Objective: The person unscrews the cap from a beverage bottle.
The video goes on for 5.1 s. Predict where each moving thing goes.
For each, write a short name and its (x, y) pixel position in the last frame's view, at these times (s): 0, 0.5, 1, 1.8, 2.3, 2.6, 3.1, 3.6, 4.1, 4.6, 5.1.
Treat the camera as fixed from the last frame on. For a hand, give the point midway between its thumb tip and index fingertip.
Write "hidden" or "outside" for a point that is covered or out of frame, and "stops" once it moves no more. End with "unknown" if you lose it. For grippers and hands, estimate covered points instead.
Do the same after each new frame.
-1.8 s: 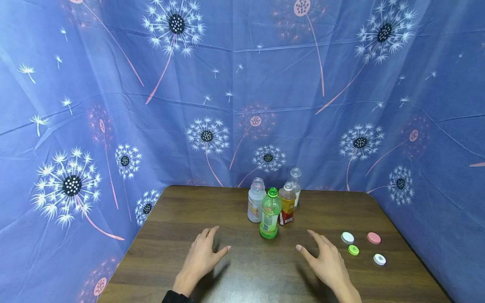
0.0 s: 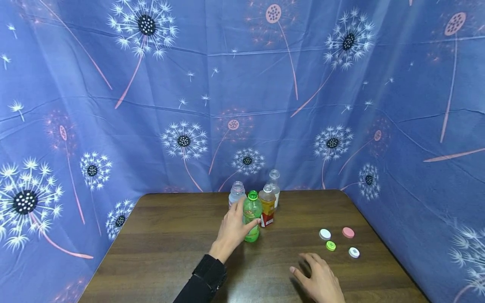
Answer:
green plastic bottle: (252, 217) (249, 221) (250, 232) (244, 258) (240, 263) stops
left hand: (253, 210) (249, 212) (252, 220) (248, 245) (244, 253) (243, 254) stops
right hand: (297, 266) (295, 263) (298, 258) (297, 256) (297, 254) (300, 252) (317, 241) (330, 237) (328, 240) (326, 245) (327, 247)

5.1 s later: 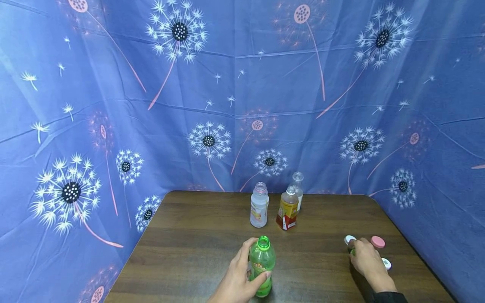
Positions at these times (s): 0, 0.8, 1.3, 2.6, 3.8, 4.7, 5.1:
lime green bottle cap: (354, 252) (351, 245) (337, 231) (279, 231) (263, 240) stops
right hand: (355, 256) (352, 246) (335, 230) (273, 234) (259, 243) (257, 242) (258, 248)

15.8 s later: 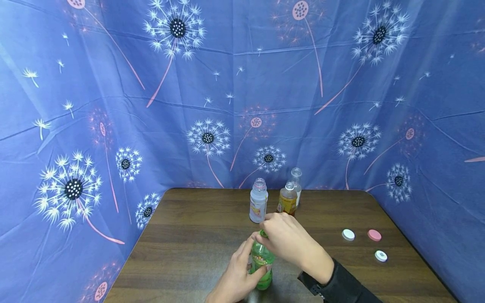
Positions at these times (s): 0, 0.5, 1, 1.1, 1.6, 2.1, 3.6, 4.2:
green plastic bottle: (263, 261) (263, 262) (263, 261) (263, 261) (263, 261) (264, 261) (245, 246) (213, 222)
lime green bottle cap: (264, 233) (264, 237) (265, 237) (265, 237) (266, 236) (265, 234) (245, 219) (209, 198)
left hand: (267, 252) (267, 251) (265, 250) (264, 250) (266, 249) (265, 249) (247, 233) (211, 212)
right hand: (261, 240) (260, 247) (265, 245) (265, 244) (263, 245) (260, 243) (273, 235) (298, 238)

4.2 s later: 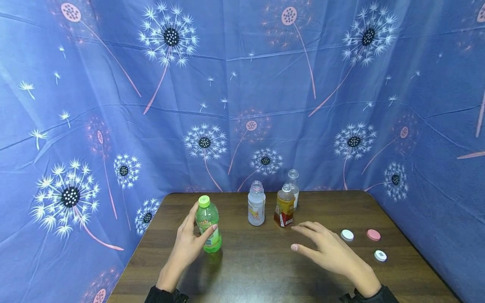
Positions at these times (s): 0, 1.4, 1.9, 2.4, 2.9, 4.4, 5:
green plastic bottle: (208, 226) (179, 209) stops
lime green bottle cap: (204, 201) (172, 186) (175, 189) stops
left hand: (207, 215) (173, 197) (175, 200) (173, 202) (173, 192) (250, 199) (258, 195)
right hand: (294, 239) (330, 251) (327, 253) (325, 255) (327, 255) (327, 270) (328, 276)

